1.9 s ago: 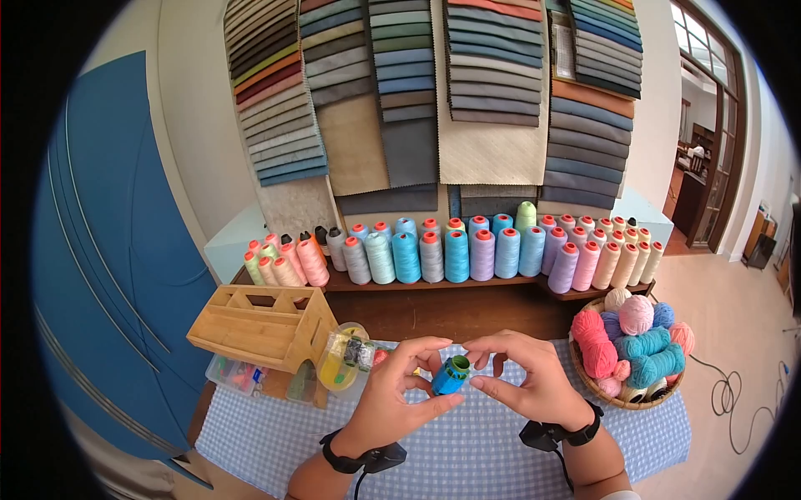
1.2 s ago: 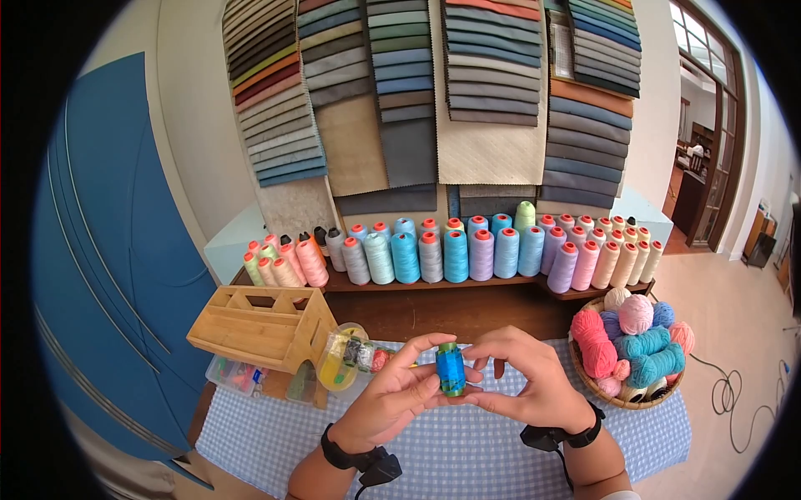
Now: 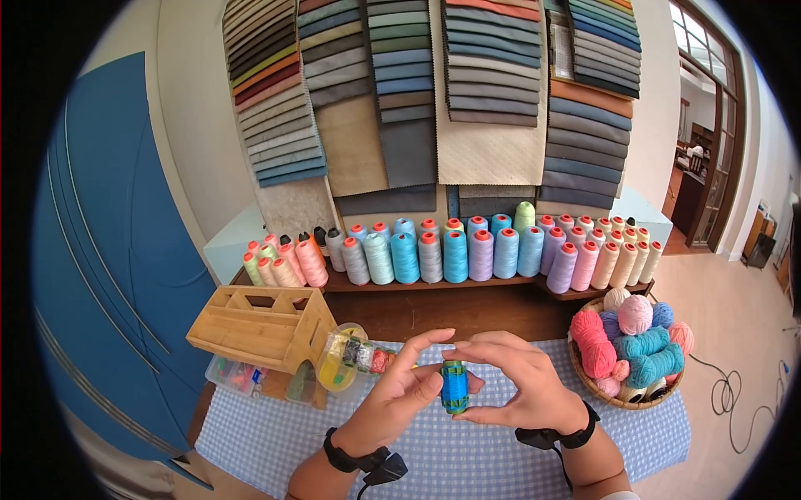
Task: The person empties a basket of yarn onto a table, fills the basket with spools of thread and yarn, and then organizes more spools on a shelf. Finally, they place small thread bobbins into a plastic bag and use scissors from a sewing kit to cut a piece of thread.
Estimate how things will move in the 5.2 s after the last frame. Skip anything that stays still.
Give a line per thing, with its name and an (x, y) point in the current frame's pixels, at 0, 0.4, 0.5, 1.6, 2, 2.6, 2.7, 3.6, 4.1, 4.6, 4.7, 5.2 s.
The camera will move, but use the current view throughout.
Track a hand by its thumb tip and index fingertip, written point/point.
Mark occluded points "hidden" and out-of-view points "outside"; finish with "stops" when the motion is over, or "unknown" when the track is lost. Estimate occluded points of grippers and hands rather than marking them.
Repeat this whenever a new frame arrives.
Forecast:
small blue thread spool: (454, 386) (449, 388) (450, 391) (466, 376) (486, 353) (505, 342) (504, 342) (495, 341) (482, 359) (481, 373) (480, 377) (465, 387)
clear plastic bag of small thread spools: (369, 357) (369, 357) (369, 357) (382, 342) (454, 397) (447, 402) (450, 399) (436, 404) (444, 402) stops
left hand: (443, 377)/(450, 333) (457, 394)/(437, 326) (457, 395)/(438, 326) (372, 333)/(373, 305) (435, 366)/(436, 347) (453, 385)/(460, 376) (453, 396)/(464, 381) (431, 386)/(441, 379) (440, 401)/(453, 382) stops
right hand: (460, 412)/(456, 350) (456, 419)/(445, 365) (455, 419)/(442, 367) (464, 405)/(469, 340) (483, 384)/(492, 326) (500, 371)/(515, 320) (499, 371)/(514, 320) (488, 366)/(493, 323) (476, 382)/(489, 342) (481, 382)/(495, 348) (481, 385)/(492, 354) (475, 389)/(472, 362)

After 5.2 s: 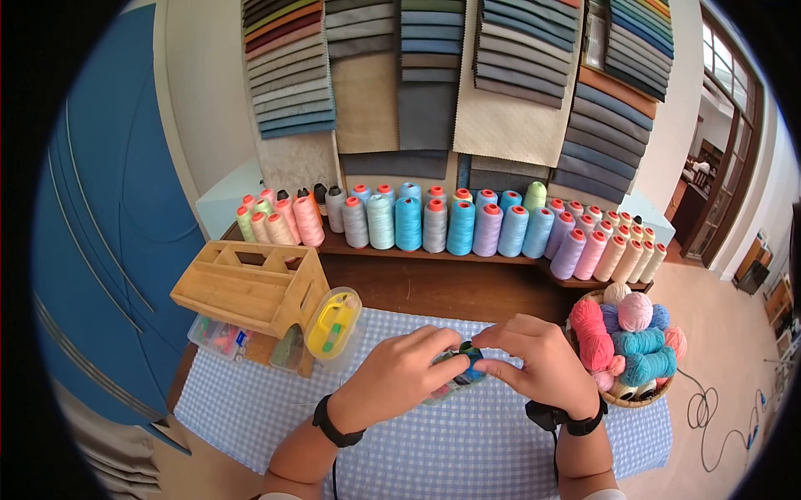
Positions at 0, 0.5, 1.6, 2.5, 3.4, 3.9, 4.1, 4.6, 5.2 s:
small blue thread spool: (471, 366) (464, 360) (458, 340) (464, 342) (493, 357) stops
clear plastic bag of small thread spools: (448, 382) (446, 378) (444, 360) (450, 349) (455, 358) (446, 362) (447, 361) stops
left hand: (446, 380)/(460, 362) (446, 361)/(443, 352) (452, 357)/(448, 334) (471, 364)/(468, 322) (440, 368)/(447, 349) (398, 371)/(400, 353) (401, 369)/(399, 355) (423, 372)/(420, 355) (436, 374)/(434, 349)
right hand: (480, 370)/(480, 340) (474, 388)/(459, 341) (479, 356)/(490, 344) (473, 356)/(477, 336) (495, 363)/(503, 360) (489, 368)/(499, 366) (493, 365)/(502, 365) stops

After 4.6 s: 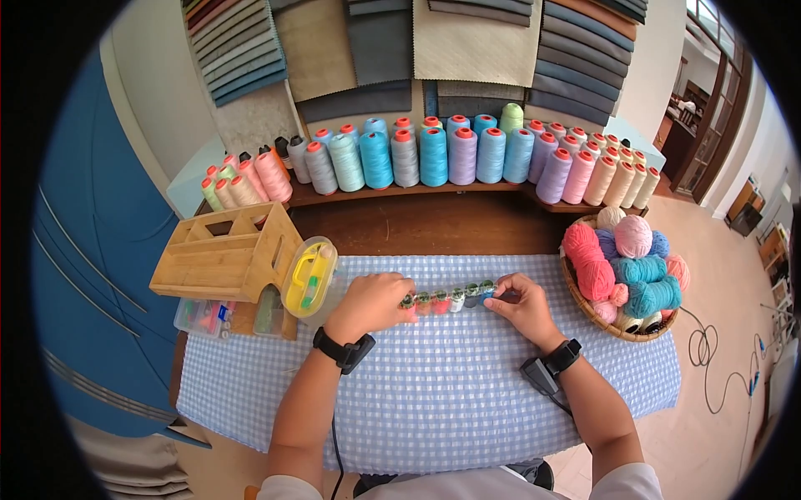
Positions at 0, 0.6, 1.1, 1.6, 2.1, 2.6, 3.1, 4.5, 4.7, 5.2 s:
small blue thread spool: (487, 292) (482, 294) (476, 301) (475, 305) (474, 302) (474, 304) (476, 296) stops
clear plastic bag of small thread spools: (442, 301) (441, 299) (439, 303) (427, 304) (425, 302) (427, 302) (433, 299) stops
left hand: (411, 316)/(405, 298) (424, 317)/(419, 289) (426, 320)/(426, 293) (469, 318)/(459, 301) (467, 320)/(459, 298) (464, 323)/(460, 296) (447, 316)/(443, 292) stops
right hand: (486, 301)/(497, 298) (487, 299)/(497, 300) (481, 306)/(491, 306) (476, 315)/(483, 312) (477, 312)/(484, 309) (475, 317)/(488, 313) (479, 309)/(494, 308) (480, 306)/(492, 303) (484, 303)/(494, 302) (477, 308)/(487, 303)

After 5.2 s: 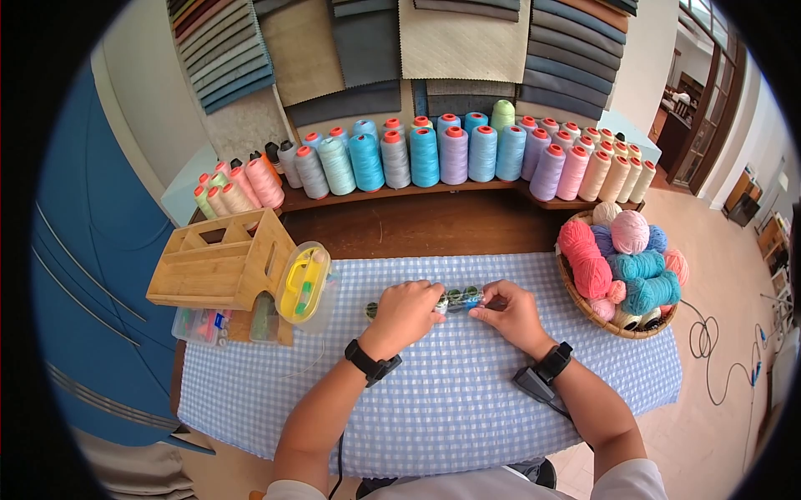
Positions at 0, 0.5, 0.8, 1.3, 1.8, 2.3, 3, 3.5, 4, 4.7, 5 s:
small blue thread spool: (471, 299) (469, 298) (475, 295) (476, 296) (481, 295) (474, 303) (469, 307) (472, 310) (475, 308) (468, 280) (326, 208)
clear plastic bag of small thread spools: (429, 302) (437, 302) (433, 302) (432, 303) (434, 304) (432, 307) (435, 314) (434, 314) (434, 312) (425, 289) (280, 229)
left hand: (443, 320)/(438, 297) (439, 323)/(434, 298) (412, 324)/(408, 304) (394, 330)/(397, 305) (394, 329)/(396, 306) (411, 326)/(407, 295) (438, 326)/(435, 300) (408, 350)/(407, 307) (400, 338)/(408, 294) (420, 321)/(418, 278) (279, 276)/(278, 215)
right hand: (472, 309)/(483, 304) (474, 308)/(487, 307) (481, 301)/(493, 303) (481, 301)/(494, 302) (480, 303)/(492, 305) (480, 306)/(490, 306) (478, 314)/(489, 314) (468, 332)/(481, 300) (472, 330)/(486, 297) (501, 281)/(508, 282) (500, 280)/(506, 286)

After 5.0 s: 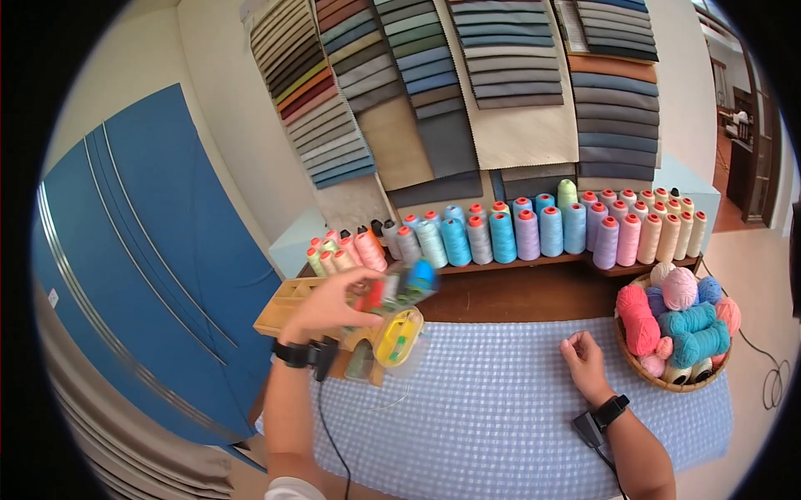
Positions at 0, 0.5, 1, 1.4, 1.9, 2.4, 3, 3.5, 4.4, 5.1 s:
small blue thread spool: (421, 279) (334, 318) (341, 318) stops
clear plastic bag of small thread spools: (384, 291) (308, 313) (316, 317) stops
clear sewing kit box with blue latches: (302, 357) (302, 357) (302, 357) (299, 357) (292, 364) (318, 424) (509, 363) (509, 374) stops
left hand: (381, 324)/(384, 281) (296, 332)/(305, 301) (264, 339)/(256, 336) (297, 365)/(280, 369) (273, 384)/(279, 382) (268, 455)/(280, 445) (449, 377)/(468, 370) (458, 386)/(463, 363) (472, 418)/(470, 368) (461, 418)/(458, 362)
right hand: (562, 342)/(568, 347) (561, 344)/(566, 349) (562, 344)/(566, 349) (564, 342)/(567, 348) (566, 342)/(568, 348) (562, 344)/(564, 348) (582, 351)/(573, 370) (570, 375)/(583, 379) (549, 416)/(552, 358) (558, 420)/(559, 354)

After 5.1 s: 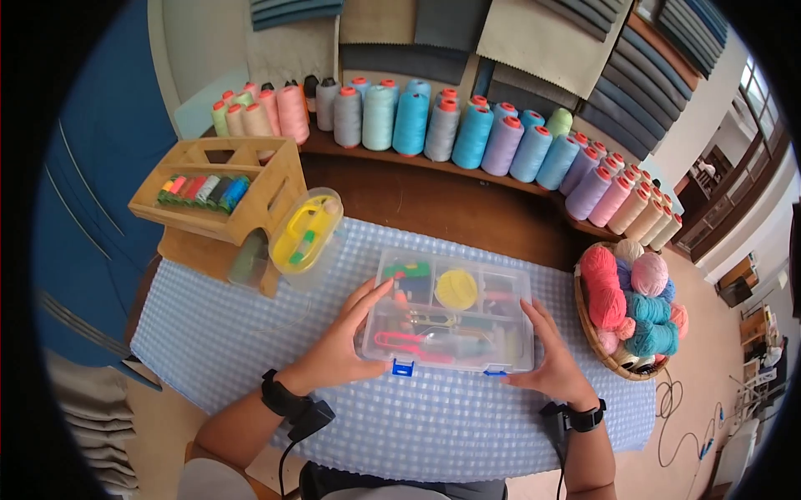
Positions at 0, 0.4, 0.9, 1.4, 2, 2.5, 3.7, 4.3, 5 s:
clear sewing kit box with blue latches: (451, 314) (458, 321) (463, 328) (479, 345) (468, 360) (462, 365) (456, 350) stops
left hand: (386, 363)/(389, 284) (387, 371)/(390, 287) (385, 374)/(390, 290) (387, 377)/(373, 284) (385, 351)/(387, 343) (388, 354)/(386, 349) (375, 333)/(377, 328) (377, 331)/(379, 318) (350, 308)/(347, 293)
right hand: (504, 382)/(521, 301) (510, 391)/(529, 317) (516, 397)/(534, 324) (560, 344)/(564, 306) (542, 312)/(537, 333) (541, 309)/(538, 340) (506, 366)/(515, 356) stops

